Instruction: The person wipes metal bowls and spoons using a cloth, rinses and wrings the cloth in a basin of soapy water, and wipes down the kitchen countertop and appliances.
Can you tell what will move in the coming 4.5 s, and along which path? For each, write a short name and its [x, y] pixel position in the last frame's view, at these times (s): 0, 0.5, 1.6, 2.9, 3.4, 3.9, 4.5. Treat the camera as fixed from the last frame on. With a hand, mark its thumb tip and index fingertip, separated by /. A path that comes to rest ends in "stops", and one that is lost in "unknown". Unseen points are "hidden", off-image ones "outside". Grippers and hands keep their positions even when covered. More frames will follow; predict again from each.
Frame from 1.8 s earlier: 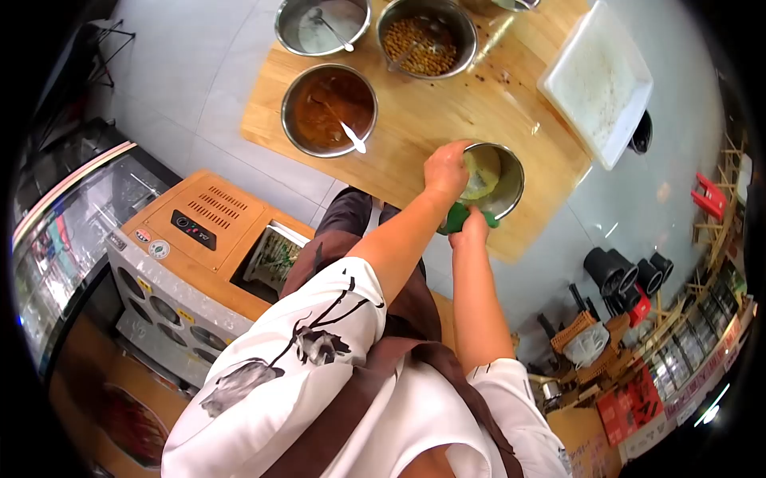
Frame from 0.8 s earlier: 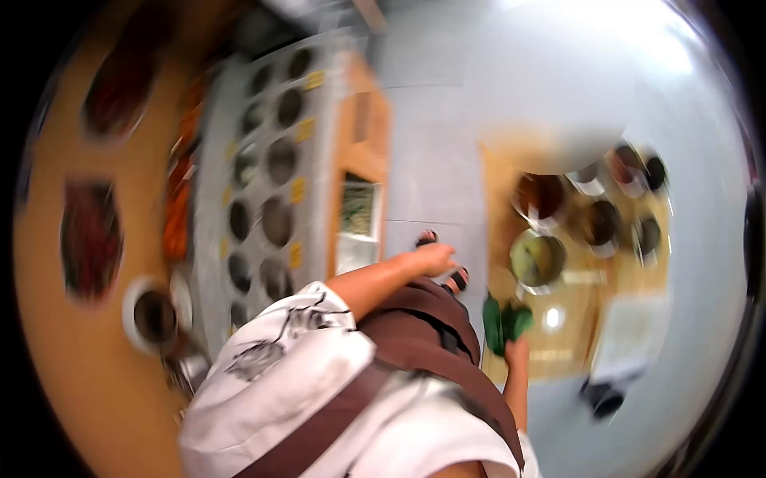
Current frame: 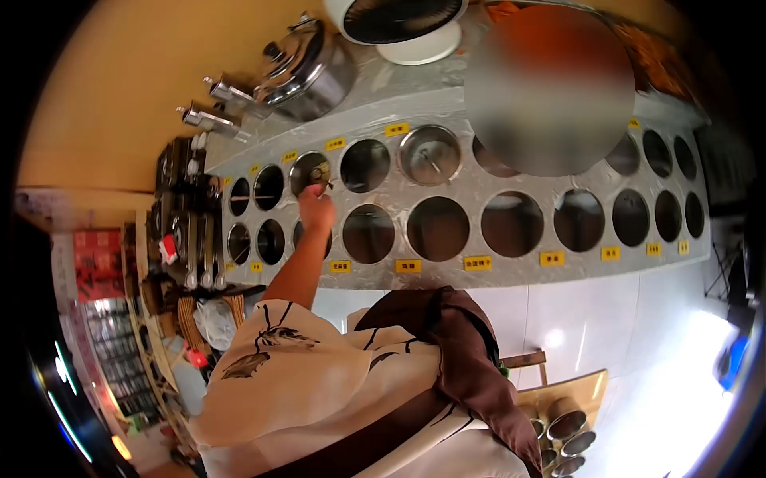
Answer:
green cloth: [504, 372] [509, 370] [421, 442] [453, 458] [446, 433] [433, 438] [416, 466]
metal bowl of white seasoning with spoon: [430, 155] [430, 155] [434, 126] [452, 434] [451, 437] [452, 440] [455, 467]
left hand: [322, 195]/[317, 187] [389, 161]/[378, 149] [407, 122]/[405, 122] [471, 432]/[476, 430] [470, 435]/[471, 435] [471, 433]/[474, 432] [421, 464]/[427, 470]
right hand: [501, 379]/[506, 375] [497, 380]/[506, 379] [428, 453]/[431, 445] [446, 460]/[450, 463] [439, 436]/[441, 434] [430, 445]/[432, 436] [407, 468]/[409, 460]

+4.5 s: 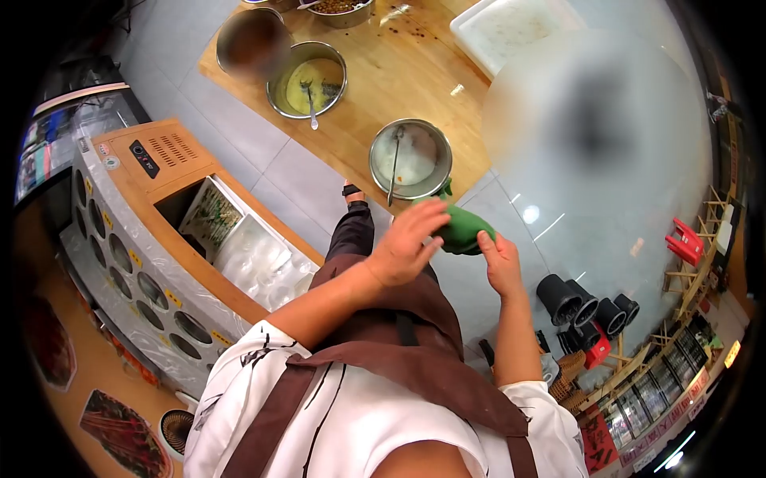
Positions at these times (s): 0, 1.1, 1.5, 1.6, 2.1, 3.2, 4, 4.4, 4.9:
green cloth: [461, 229] [430, 183] [432, 139] [424, 137] [430, 179] [433, 93] [478, 247] [432, 302] [393, 342]
metal bowl of white seasoning with spoon: [410, 159] [411, 156] [400, 165] [402, 169] [400, 154] [386, 54] stops
left hand: [438, 239]/[447, 216] [394, 127]/[393, 124] [371, 138]/[373, 119] [391, 130]/[398, 115] [368, 152]/[365, 146] [384, 87]/[395, 107] [332, 314]/[336, 308] [332, 377]/[332, 367] [368, 425]/[365, 420]
right hand: [481, 233]/[470, 231] [418, 179]/[416, 182] [431, 165]/[433, 155] [429, 157]/[429, 146] [410, 181]/[410, 182] [429, 116]/[434, 90] [483, 232]/[482, 222] [444, 291]/[443, 284] [376, 340]/[380, 335]

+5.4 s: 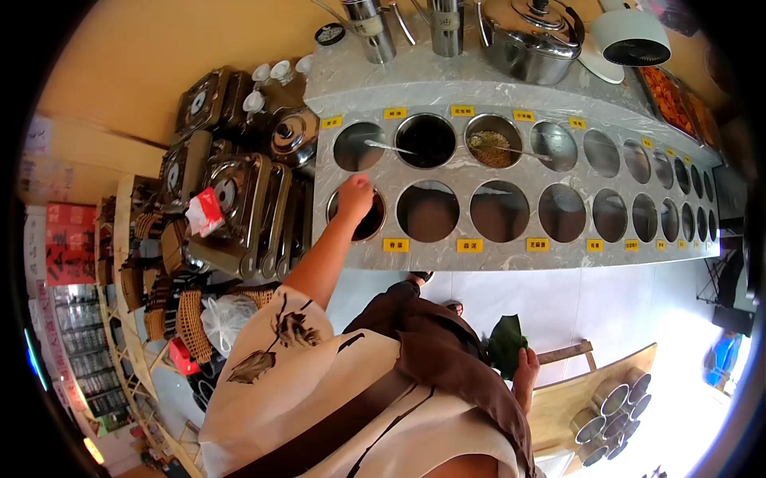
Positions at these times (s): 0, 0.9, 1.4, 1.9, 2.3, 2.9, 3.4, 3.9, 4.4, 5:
green cloth: [504, 347] [453, 393] [435, 420] [450, 449] [504, 477] [562, 439] [556, 429] [556, 428] [532, 434] [549, 430]
metal bowl of crushed peanuts with spoon: [493, 141] [497, 142] [501, 126] [588, 279] [562, 401] [560, 419] stops
left hand: [369, 183]/[366, 178] [471, 142]/[462, 135] [476, 116]/[476, 114] [576, 259]/[575, 253] [575, 380]/[577, 377] [571, 403]/[575, 400] [571, 401]/[572, 402] [569, 399]/[575, 398] [568, 405]/[570, 405] [570, 406]/[570, 411]
right hand: [524, 349]/[519, 348] [459, 405]/[459, 403] [434, 431]/[433, 426] [448, 460]/[447, 454] outside [559, 444]/[561, 437] [554, 424]/[553, 423] [552, 426]/[552, 425] [538, 422]/[536, 421] [549, 422]/[551, 418]

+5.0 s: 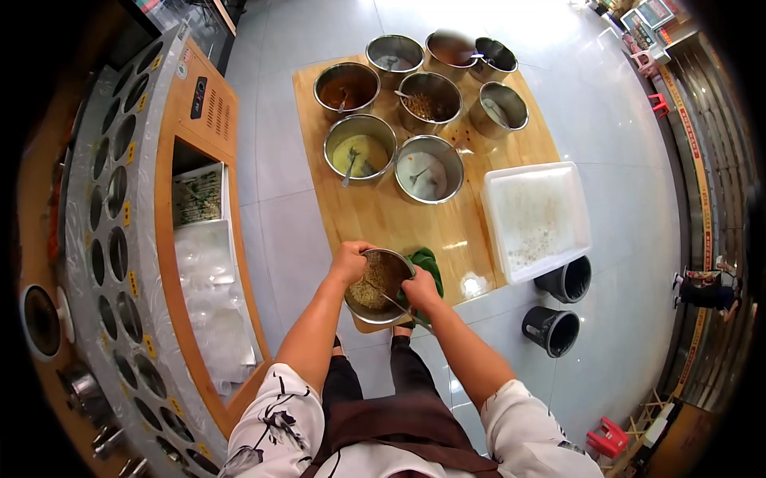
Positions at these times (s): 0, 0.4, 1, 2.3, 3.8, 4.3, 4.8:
green cloth: [425, 269] [413, 307] [412, 280] hidden [373, 432] [411, 440] [496, 366]
metal bowl of crushed peanuts with spoon: [379, 286] [380, 266] [377, 258] [349, 227] [356, 229] stops
metal bowl of dark sauce with spoon: hidden hidden hidden hidden [172, 448] [162, 452] [137, 461]
left hand: [366, 261]/[378, 252] [351, 272]/[345, 267] [351, 249]/[352, 240] [323, 239]/[310, 230] [179, 442]/[182, 444] [168, 454]/[170, 449] [152, 475]/[151, 468]
right hand: [405, 282]/[401, 273] [386, 292]/[392, 287] [396, 275]/[394, 278] [401, 336]/[385, 327] [400, 442]/[408, 432] [431, 442]/[436, 434] [530, 347]/[514, 352]

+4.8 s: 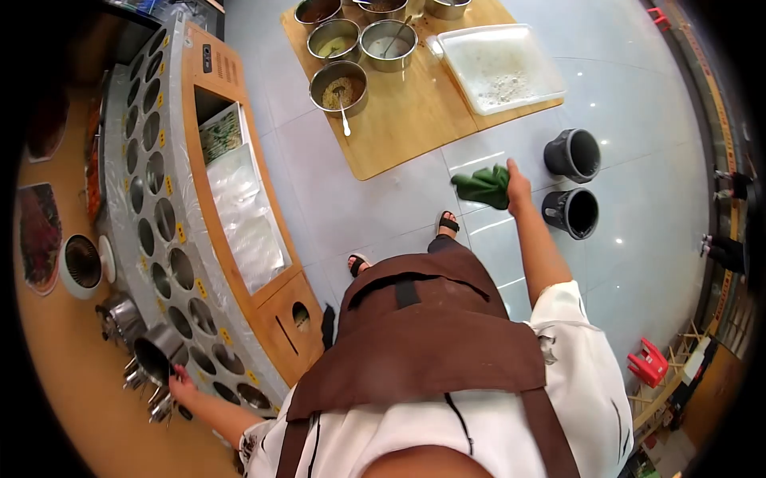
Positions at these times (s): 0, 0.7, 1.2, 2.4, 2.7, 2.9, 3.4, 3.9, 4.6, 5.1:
green cloth: [483, 186] [485, 140] [501, 127] [423, 82] [413, 91] [430, 94] [434, 97] [448, 105] [428, 105] [447, 116]
metal bowl of dark sauce with spoon: [158, 356] [350, 147] [409, 105] [415, 114] [414, 114] [414, 114] [416, 120] [420, 124] [416, 130] [413, 122]
white plastic tray: [499, 68] [502, 68] [501, 65] [484, 50] stops
left hand: [171, 373]/[173, 367] [337, 174]/[337, 167] [399, 126]/[395, 117] [391, 116]/[386, 106] [390, 113]/[387, 103] [390, 112]/[388, 105] [394, 111]/[393, 99] [400, 113]/[404, 106] [397, 115]/[401, 109] [393, 118]/[389, 108]
right hand: [511, 160]/[499, 172] [506, 104]/[497, 122] [506, 106]/[509, 114] [422, 78]/[412, 67] [412, 92]/[407, 81] [432, 100]/[442, 99] [433, 103]/[437, 101] [444, 122]/[452, 125] [435, 116]/[439, 119] [442, 126]/[448, 128]

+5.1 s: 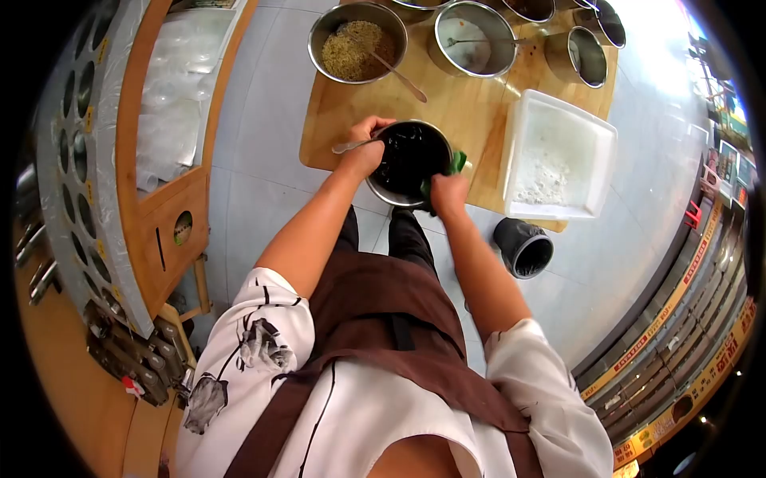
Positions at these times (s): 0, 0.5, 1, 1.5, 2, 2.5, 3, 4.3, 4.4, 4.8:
green cloth: [450, 171] [443, 173] [425, 209] [454, 185] [431, 136] [455, 132] [418, 192] [415, 190] [435, 187] [428, 98]
metal bowl of dark sauce with spoon: [408, 164] [407, 166] [413, 150] [413, 150] [412, 151] [413, 151] [413, 150] [415, 145] [415, 146] [420, 151]
left hand: [391, 138]/[398, 122] [390, 134]/[408, 125] [381, 134]/[389, 115] [388, 122]/[392, 109] [399, 115]/[403, 105] [393, 118]/[400, 109] [390, 118]/[398, 108] [396, 113]/[400, 105] [395, 115]/[400, 107] [401, 114]/[409, 103]
right hand: [436, 178]/[439, 182] [433, 181]/[433, 184] [447, 208]/[441, 201] [467, 168]/[466, 171] [445, 135]/[436, 127] [442, 143]/[457, 145] [416, 175]/[417, 178] [417, 172]/[418, 175] [438, 168]/[444, 173] [423, 119]/[433, 111]

